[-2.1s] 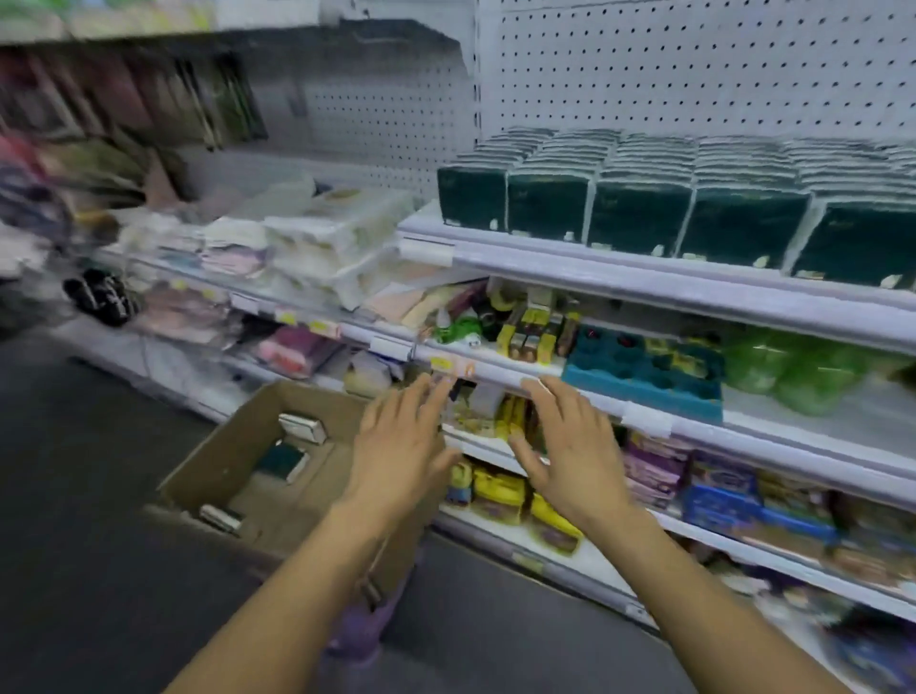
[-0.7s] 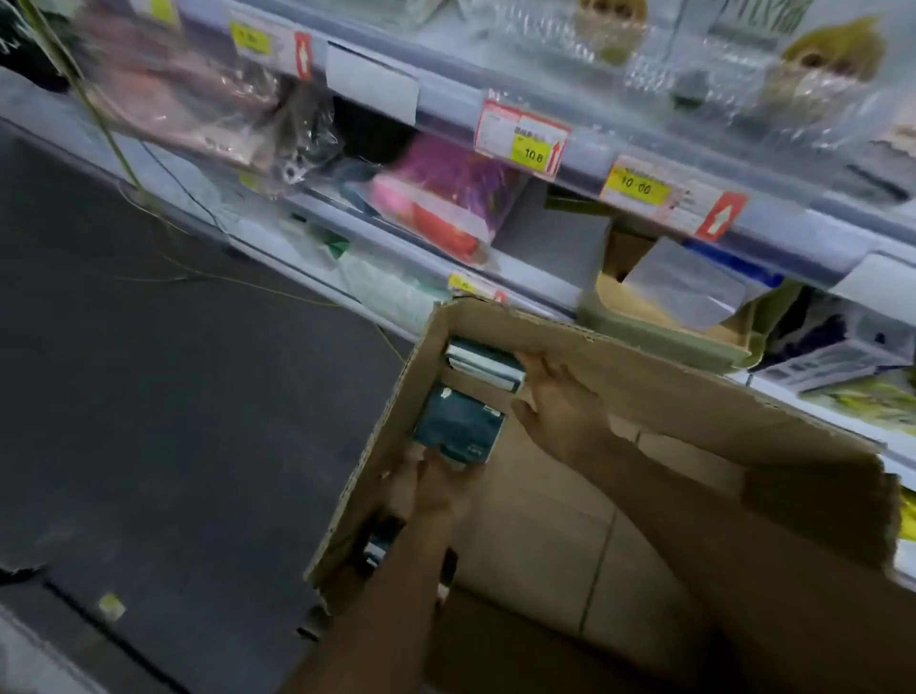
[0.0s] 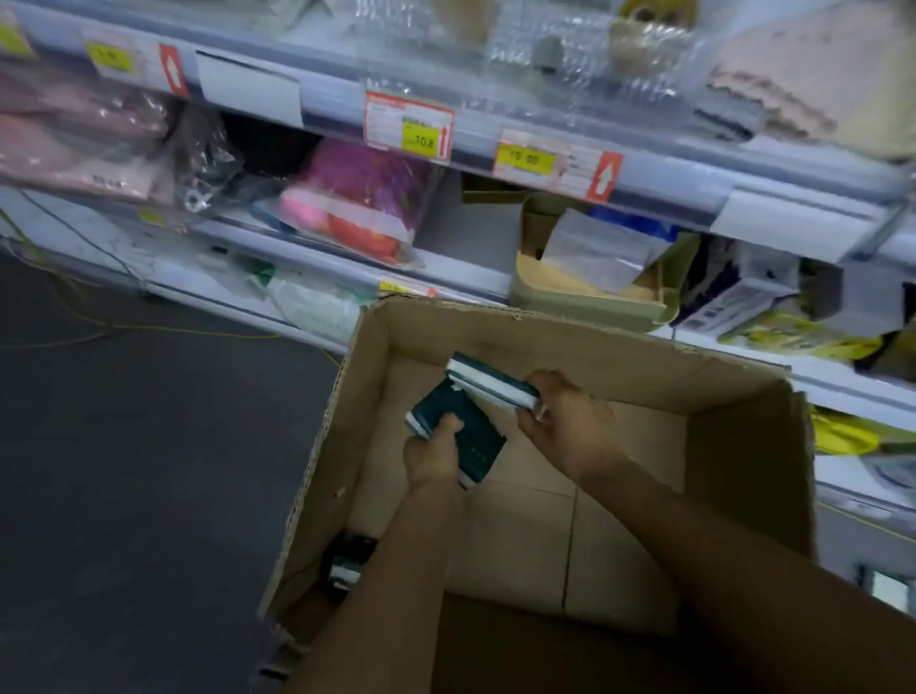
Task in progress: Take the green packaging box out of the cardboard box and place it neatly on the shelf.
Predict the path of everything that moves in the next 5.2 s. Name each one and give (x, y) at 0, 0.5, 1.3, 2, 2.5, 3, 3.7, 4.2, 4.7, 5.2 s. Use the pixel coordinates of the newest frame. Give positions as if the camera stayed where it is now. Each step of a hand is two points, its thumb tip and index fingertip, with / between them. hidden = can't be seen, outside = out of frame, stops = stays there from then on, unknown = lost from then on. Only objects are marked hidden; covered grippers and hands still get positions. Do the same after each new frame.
green tissue pack: (492, 382) outside hidden hidden hidden hidden hidden hidden hidden hidden
green tissue pack: (458, 431) outside hidden hidden hidden hidden hidden hidden hidden hidden
left hand: (462, 425)/(457, 433) outside unknown
right hand: (519, 406)/(522, 389) outside unknown

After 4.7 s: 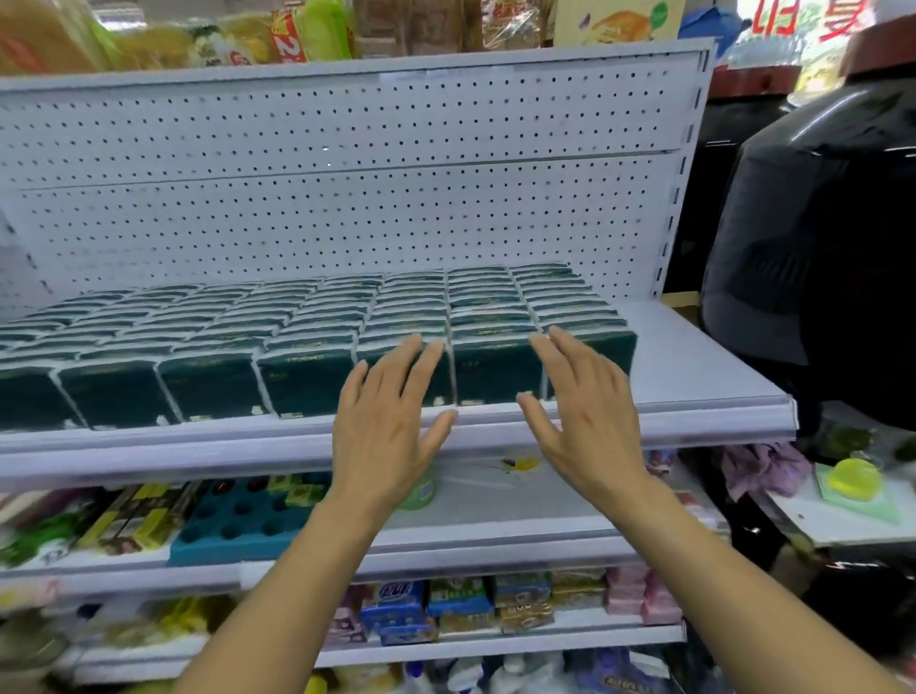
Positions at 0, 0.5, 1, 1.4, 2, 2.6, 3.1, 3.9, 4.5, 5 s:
left hand: (452, 405)/(429, 341) outside outside outside outside outside outside outside outside outside
right hand: (526, 391)/(538, 337) (46, 680)/(83, 586) outside outside outside outside outside outside outside outside

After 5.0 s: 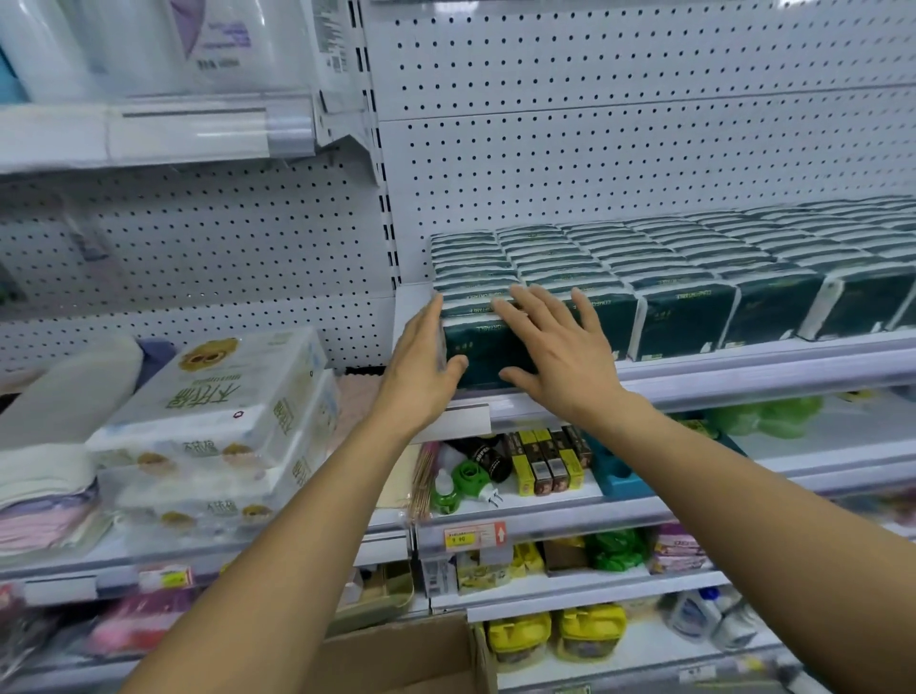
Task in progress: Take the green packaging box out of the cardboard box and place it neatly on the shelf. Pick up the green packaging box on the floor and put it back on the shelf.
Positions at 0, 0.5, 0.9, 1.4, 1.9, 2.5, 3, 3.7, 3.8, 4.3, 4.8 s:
green tissue pack: outside outside outside outside outside outside outside outside outside outside (915, 470)
green tissue pack: outside outside outside outside outside outside outside outside outside outside (861, 528)
left hand: (463, 351)/(436, 291) (589, 555)/(579, 463) (821, 689)/(810, 587) outside outside/(892, 659) outside outside (909, 670)/(912, 657) outside outside (847, 509)/(856, 510)
right hand: (505, 371)/(502, 301) (659, 544)/(675, 487) outside outside outside outside outside outside outside outside outside

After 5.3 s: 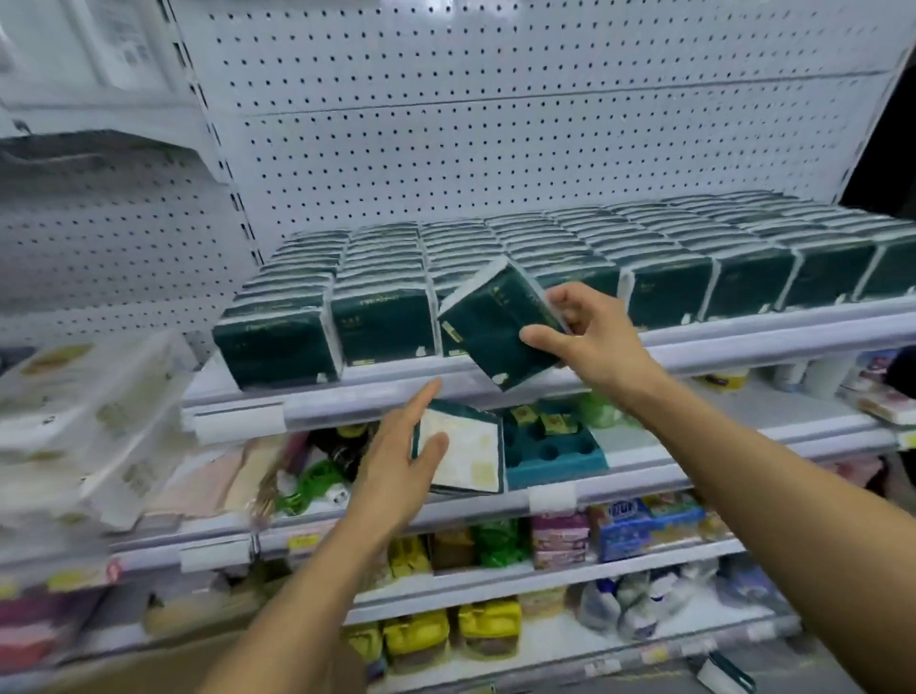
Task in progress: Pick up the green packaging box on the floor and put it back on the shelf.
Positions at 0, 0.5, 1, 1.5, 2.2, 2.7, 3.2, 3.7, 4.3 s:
green tissue pack: (499, 323) (385, 333) (384, 333) (384, 333) (384, 333) (384, 333) (384, 333) hidden hidden
green tissue pack: (461, 448) (378, 459) (381, 446) (421, 394) (478, 362) (483, 320) (475, 325) hidden hidden
left hand: (445, 428)/(442, 374) (359, 441)/(325, 380) (354, 429)/(317, 384) (320, 371)/(375, 380) (444, 368)/(416, 356) (392, 332)/(399, 277) (409, 330)/(401, 279) (662, 455)/(665, 381) (828, 602)/(805, 555)
right hand: (522, 331)/(534, 314) (391, 318)/(388, 288) (383, 322)/(385, 277) (451, 408)/(442, 378) (503, 368)/(504, 349) (500, 311)/(495, 277) (495, 327)/(491, 297) (720, 450)/(736, 394) outside

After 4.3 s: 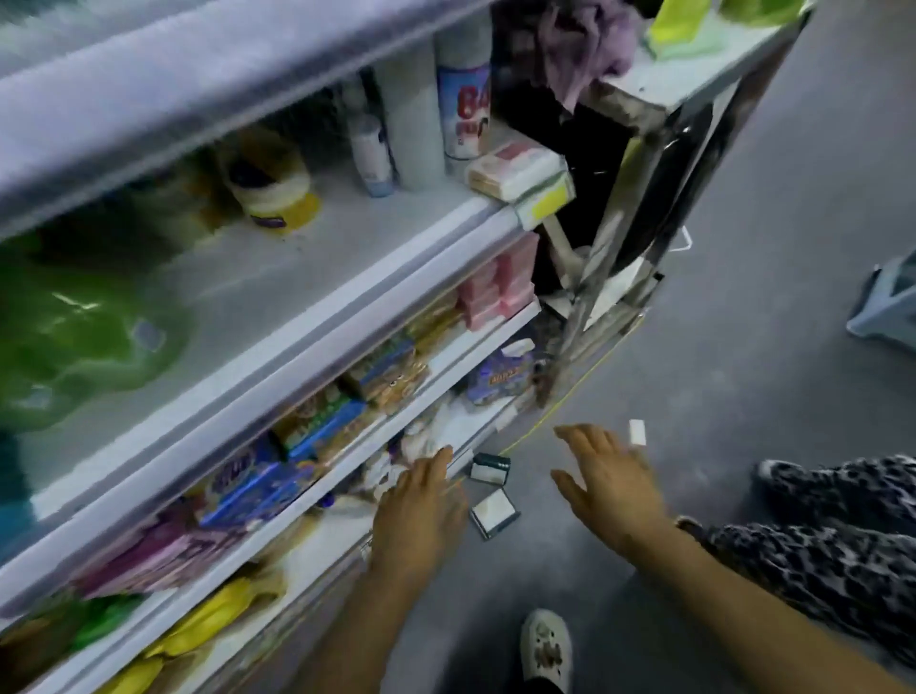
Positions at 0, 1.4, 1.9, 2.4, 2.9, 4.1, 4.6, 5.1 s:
green tissue pack: (490, 469) (508, 472) (528, 469) (513, 471) (357, 612) hidden hidden hidden
green tissue pack: (494, 512) (503, 519) (498, 498) (460, 480) (225, 677) hidden hidden hidden
left hand: (467, 492)/(447, 436) (504, 524)/(486, 514) (497, 491)/(494, 492) (481, 479)/(462, 469) outside/(247, 608) unknown
right hand: (553, 471)/(557, 430) (518, 477)/(520, 469) (542, 491)/(541, 471) (518, 516)/(542, 453) (389, 611)/(406, 560) unknown

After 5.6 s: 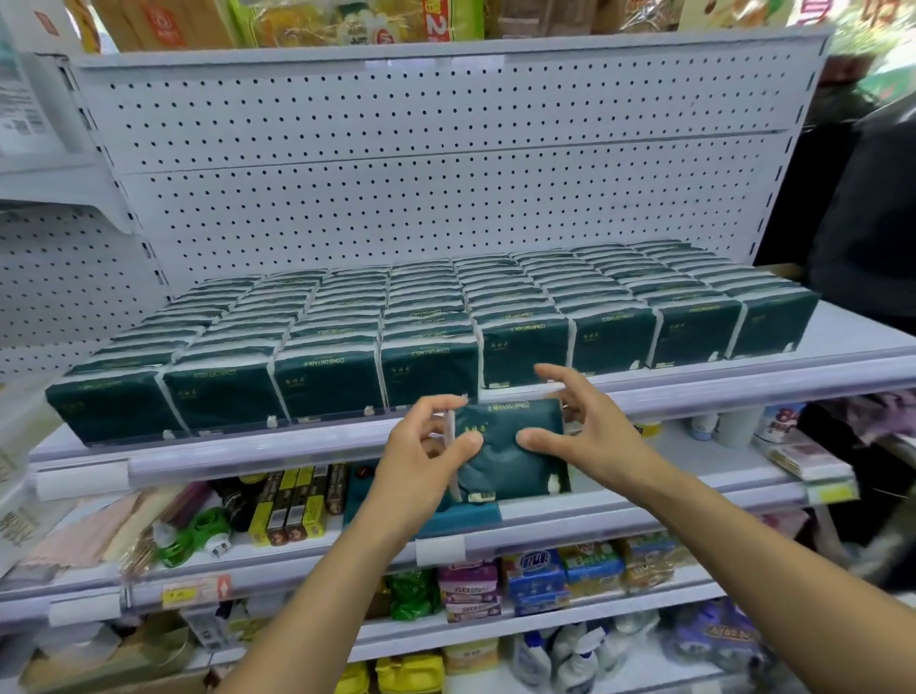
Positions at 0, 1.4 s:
green tissue pack: (508, 449) (517, 357)
left hand: (477, 428)/(470, 398) (444, 378)/(450, 321)
right hand: (520, 432)/(526, 377) (518, 374)/(500, 331)

